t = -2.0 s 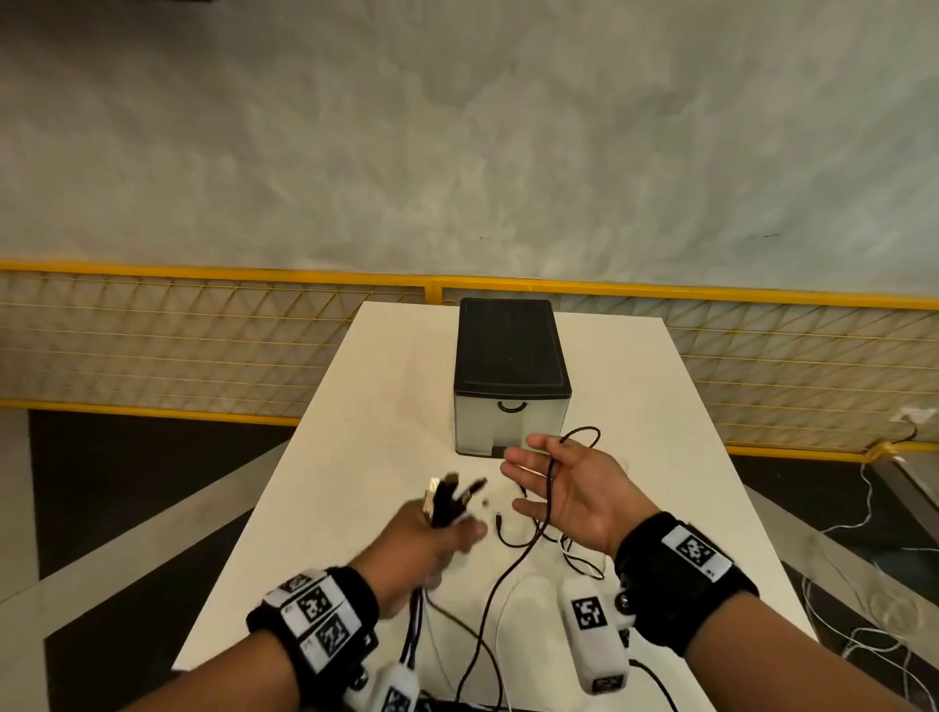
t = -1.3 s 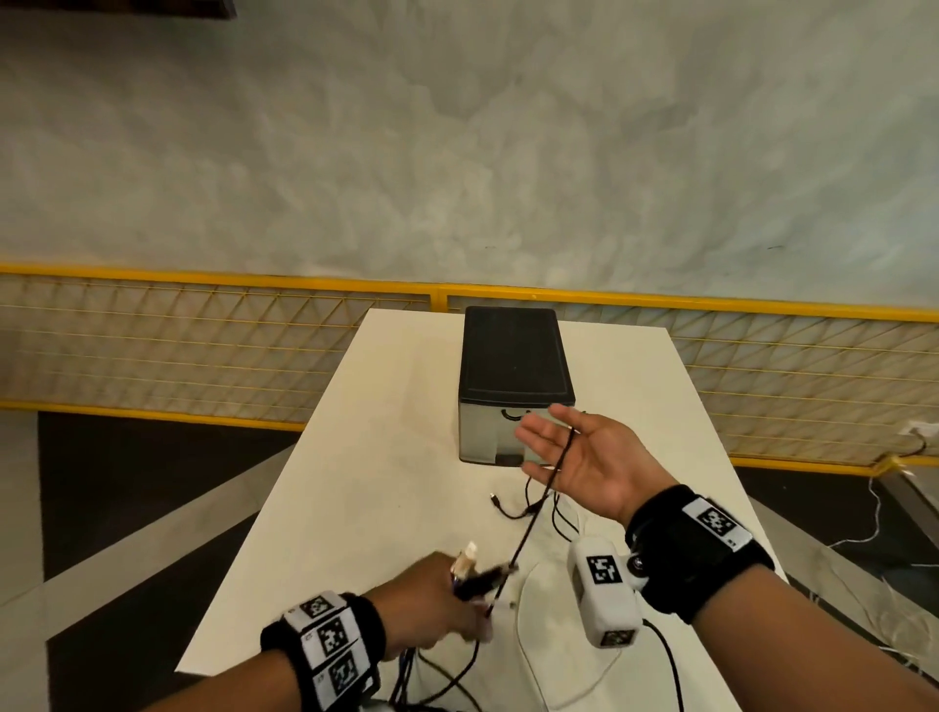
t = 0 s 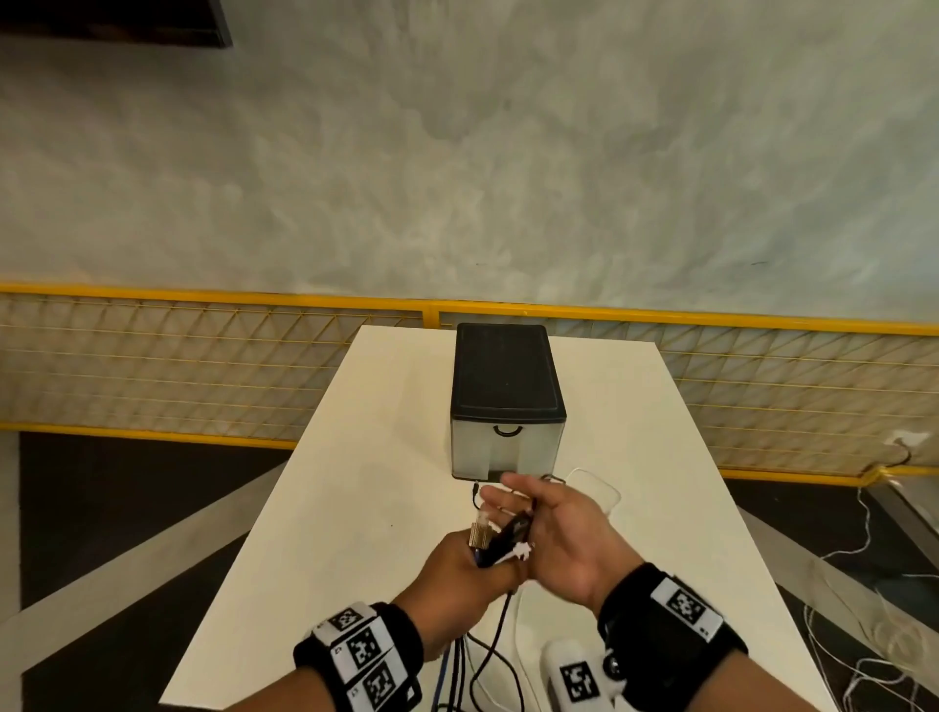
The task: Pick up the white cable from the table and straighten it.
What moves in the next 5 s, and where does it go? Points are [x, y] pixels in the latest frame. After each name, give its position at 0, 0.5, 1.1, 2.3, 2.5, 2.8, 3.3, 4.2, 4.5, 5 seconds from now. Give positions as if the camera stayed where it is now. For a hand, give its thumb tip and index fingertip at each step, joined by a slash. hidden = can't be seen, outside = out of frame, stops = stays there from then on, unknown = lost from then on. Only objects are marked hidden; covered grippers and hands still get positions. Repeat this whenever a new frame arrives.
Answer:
bundle of assorted cables: [484, 561] [449, 608] [421, 497] [436, 470] [464, 465] [479, 472] [474, 474] [439, 565] [400, 551] [464, 543]
short black cable: [478, 496] [478, 496] [478, 496] [509, 460] [514, 445] [543, 490] [528, 515] [493, 547] [501, 588] [490, 626]
left hand: [528, 563]/[525, 567] [492, 630]/[479, 635] [446, 462]/[462, 504] [461, 451]/[486, 466] [491, 444]/[514, 448] [507, 460]/[532, 480] [496, 445]/[509, 476] [472, 558]/[460, 578] [435, 545]/[427, 567] [500, 567]/[501, 558]
right hand: [515, 481]/[496, 479] [597, 434]/[580, 428] outside [555, 486]/[540, 477] [542, 469]/[537, 452] [535, 466]/[535, 444] [537, 451]/[540, 454] [539, 473]/[529, 472] [552, 472]/[528, 482] [498, 531]/[497, 536]

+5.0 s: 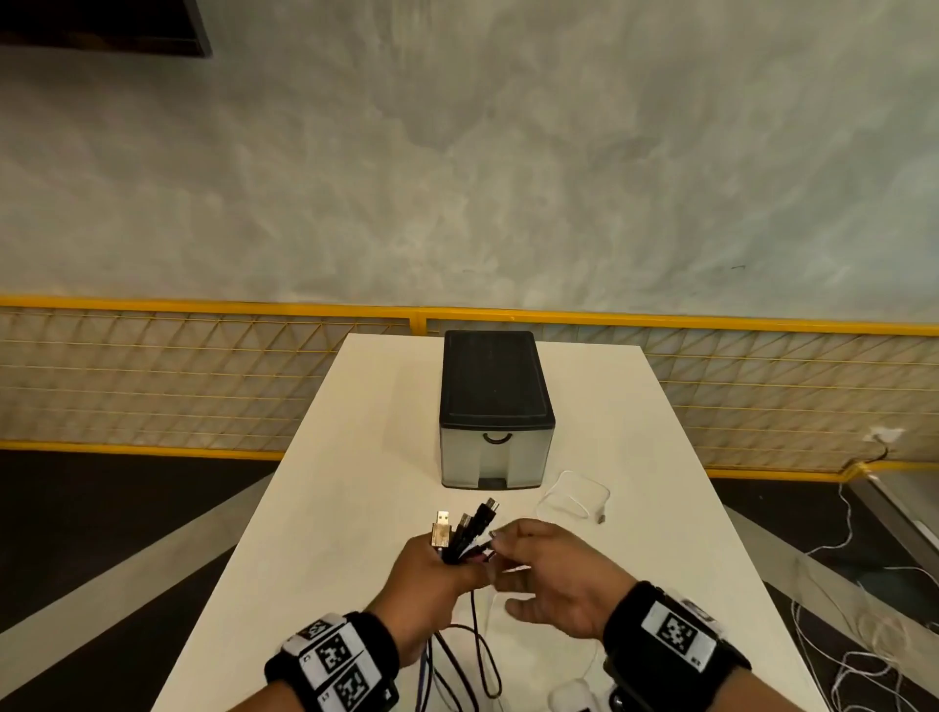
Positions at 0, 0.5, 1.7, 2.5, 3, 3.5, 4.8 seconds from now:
bundle of assorted cables: [455, 555] [417, 521] [438, 498] [497, 504] [482, 515] [440, 549] [398, 450]
short black cable: [483, 646] [466, 619] hidden hidden hidden hidden hidden
white cable: [565, 506] [565, 506] [541, 546] [526, 521] [533, 562] [523, 594] [534, 504]
left hand: [492, 578]/[493, 569] [442, 499]/[450, 523] [458, 482]/[484, 490] [517, 448]/[545, 450] [509, 460]/[519, 497] [470, 558]/[465, 571] [432, 463]/[440, 443]
right hand: [489, 541]/[489, 546] [536, 705]/outside [593, 525]/[578, 524] [529, 489]/[507, 458] [538, 505]/[525, 539] [573, 480]/[561, 489] [585, 497]/[572, 499]

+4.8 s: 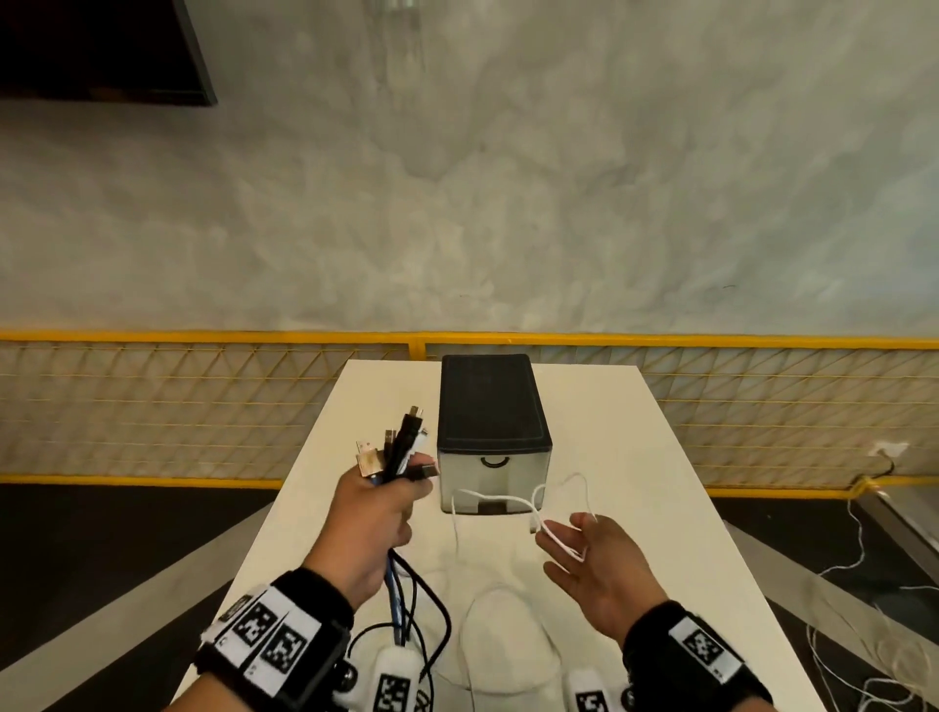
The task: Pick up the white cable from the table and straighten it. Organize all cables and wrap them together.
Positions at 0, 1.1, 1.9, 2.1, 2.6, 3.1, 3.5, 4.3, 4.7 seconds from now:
bundle of assorted cables: [393, 477] [439, 611] [434, 503] [471, 487] [487, 498] [487, 512] [468, 504] [485, 550] [459, 494]
white cable: [528, 529] [547, 630] [507, 641] [544, 603] [501, 458] [493, 440] [468, 473] hidden hidden
left hand: [427, 489]/[435, 469] [465, 638]/[470, 634] [468, 459]/[476, 494] [507, 437]/[515, 476] [543, 484]/[557, 485] [516, 438]/[555, 481] [470, 397]/[511, 445] [514, 581]/[501, 654] [484, 482]/[475, 529]
right hand: [581, 520]/[568, 522] [602, 492]/[597, 496] [584, 650]/[574, 641] [507, 529]/[500, 513] [486, 533]/[484, 551] [486, 576]/[470, 578] [484, 610]/[468, 616] [496, 567]/[479, 575] [480, 509]/[455, 501]

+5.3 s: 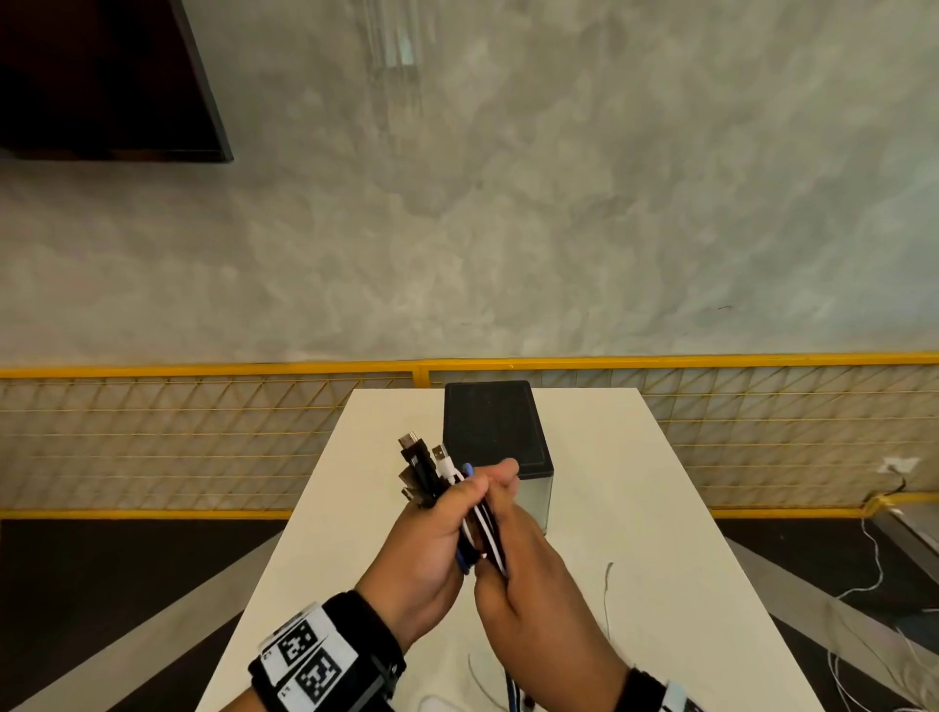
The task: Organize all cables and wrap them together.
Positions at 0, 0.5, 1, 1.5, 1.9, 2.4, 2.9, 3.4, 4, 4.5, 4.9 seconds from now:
bundle of assorted cables: [467, 511] [460, 510] [453, 561] [468, 582] [443, 522] [451, 526] [444, 521] [438, 569] [463, 531] [441, 501] [440, 495]
left hand: [481, 480]/[513, 473] [473, 476]/[493, 470] [494, 516]/[480, 570] [472, 614]/[458, 616] [456, 481]/[487, 499] [480, 500]/[500, 492] [441, 453]/[467, 472] [452, 511]/[443, 561] [475, 545]/[480, 547] [459, 455]/[493, 472] [453, 462]/[466, 462]
right hand: [481, 555]/[464, 467] [459, 627]/[462, 626] [505, 642]/[502, 638] [479, 575]/[487, 591] [461, 543]/[441, 477] [454, 588]/[486, 525] [468, 666]/[456, 673] [506, 613]/[521, 629] [490, 546]/[493, 552] [464, 569]/[455, 481] [462, 633]/[455, 590]

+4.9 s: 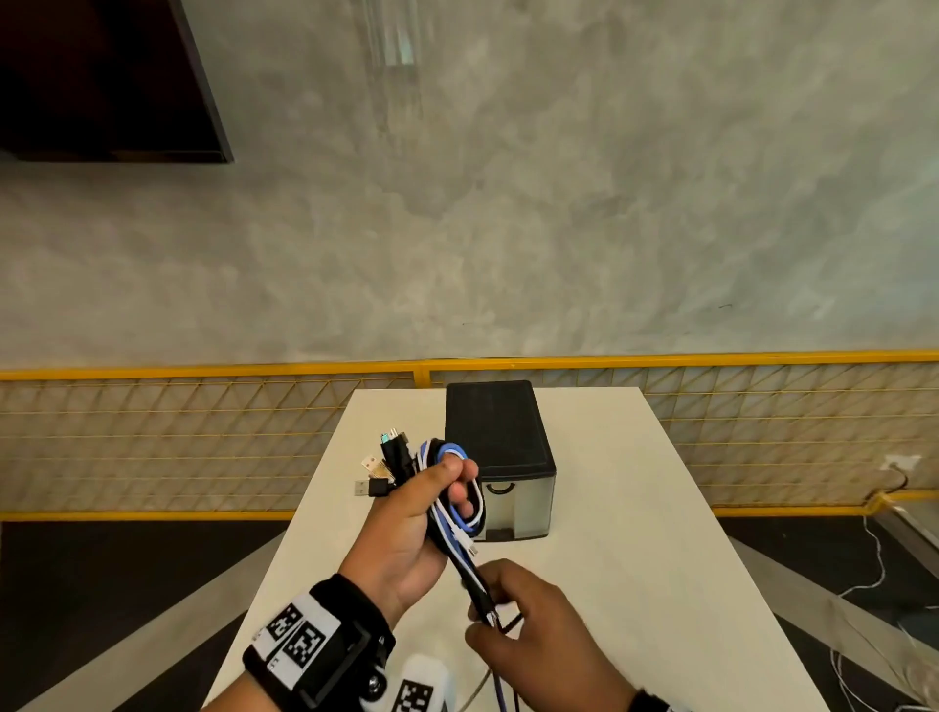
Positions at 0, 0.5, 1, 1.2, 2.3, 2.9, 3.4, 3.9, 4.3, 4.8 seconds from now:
bundle of assorted cables: [443, 496] [438, 498] [482, 586] [484, 617] [465, 523] [461, 518] [414, 483] [475, 522] [485, 591] [481, 591]
left hand: [457, 463]/[469, 463] [471, 480]/[467, 484] [514, 578]/[508, 610] [508, 637]/[506, 645] [502, 548]/[493, 536] [499, 499]/[493, 495] [430, 468]/[435, 450] [491, 498]/[478, 519] [497, 584]/[485, 585] [499, 599]/[509, 594]
right hand: [466, 635]/[460, 592] [491, 547]/[437, 634] [494, 601]/[487, 616] [507, 569]/[501, 572] [536, 519]/[519, 514] [493, 551]/[492, 524] [529, 546]/[484, 627] [502, 522]/[458, 568] [505, 565]/[475, 575] [517, 522]/[489, 587]

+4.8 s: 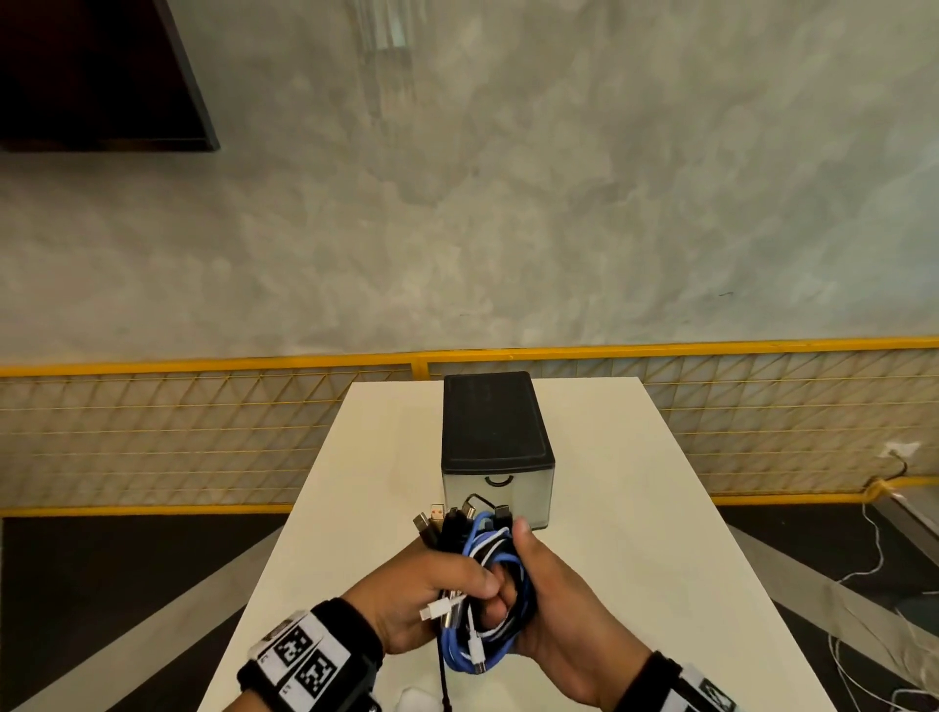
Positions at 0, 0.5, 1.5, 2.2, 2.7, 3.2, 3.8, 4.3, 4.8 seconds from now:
bundle of assorted cables: [478, 587] [477, 577] [499, 558] [483, 540] [487, 582] [487, 579] [460, 513] [462, 561] [501, 595]
left hand: [496, 596]/[507, 590] [483, 592]/[507, 575] [508, 539]/[514, 519] [470, 516]/[484, 500] [485, 566]/[510, 564] [483, 567]/[510, 548] [457, 499]/[473, 479] [461, 539]/[477, 527] [500, 578]/[518, 559]
right hand: [515, 517]/[486, 584] [476, 579]/[456, 546] [503, 525]/[495, 523] [518, 466]/[474, 483] [500, 481]/[494, 480] [504, 491]/[529, 467] [511, 588]/[497, 665] [554, 561]/[541, 558] [519, 535]/[492, 550]

